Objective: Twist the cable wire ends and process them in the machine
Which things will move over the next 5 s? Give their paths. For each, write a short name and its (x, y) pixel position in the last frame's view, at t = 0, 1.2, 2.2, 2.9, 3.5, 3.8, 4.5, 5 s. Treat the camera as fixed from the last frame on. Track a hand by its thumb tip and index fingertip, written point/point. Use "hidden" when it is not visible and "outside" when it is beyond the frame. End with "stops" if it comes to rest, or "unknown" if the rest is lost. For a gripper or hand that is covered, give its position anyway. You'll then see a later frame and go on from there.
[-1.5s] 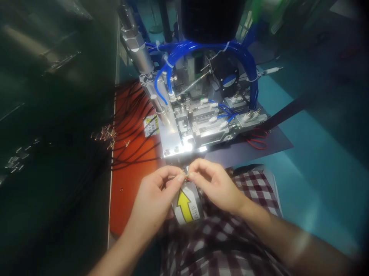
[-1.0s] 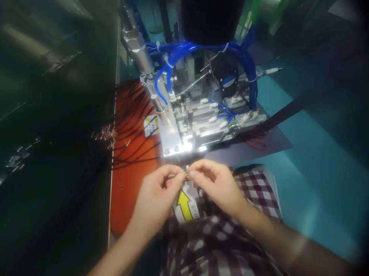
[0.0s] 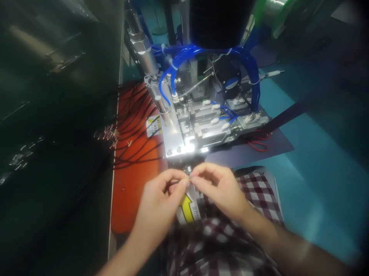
black cable with stripped wire ends: (186, 180) (187, 180) (183, 169) (185, 168) stops
left hand: (189, 179)/(188, 185) (192, 181)/(189, 187) (176, 176)/(181, 174) (173, 176)/(183, 171) (172, 179)/(186, 170) stops
right hand: (192, 180)/(192, 181) (194, 174)/(191, 178) (190, 164)/(194, 173) (190, 165)/(194, 173) (190, 165)/(193, 171) (188, 163)/(194, 171) (191, 161)/(194, 173) (191, 170)/(196, 174)

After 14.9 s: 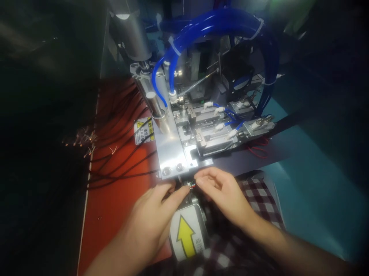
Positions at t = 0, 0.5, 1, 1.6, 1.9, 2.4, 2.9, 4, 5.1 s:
right hand: (196, 180)/(196, 183) (196, 177)/(195, 182) (192, 180)/(194, 184) (191, 182)/(194, 187) (193, 188)/(193, 192) (202, 187)/(197, 191) (196, 184)/(196, 187) (193, 187)/(193, 190) (194, 186)/(198, 190)

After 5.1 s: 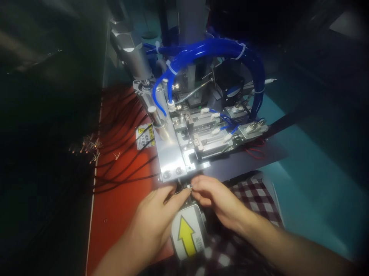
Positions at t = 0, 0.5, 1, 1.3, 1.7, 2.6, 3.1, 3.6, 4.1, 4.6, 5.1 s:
right hand: (193, 188)/(197, 192) (193, 187)/(193, 185) (200, 186)/(195, 191) (198, 188)/(194, 192) (196, 186)/(194, 192) (198, 188)/(198, 187) (197, 190)/(196, 193) stops

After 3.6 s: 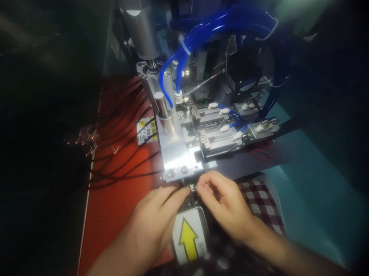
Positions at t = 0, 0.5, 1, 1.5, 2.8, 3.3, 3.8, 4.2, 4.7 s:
right hand: (201, 188)/(200, 195) (202, 186)/(201, 195) (201, 186)/(201, 194) (201, 185)/(202, 194) (198, 183)/(202, 194) (197, 181)/(201, 192) (199, 183)/(202, 194) (199, 187)/(199, 197) (200, 183)/(199, 187)

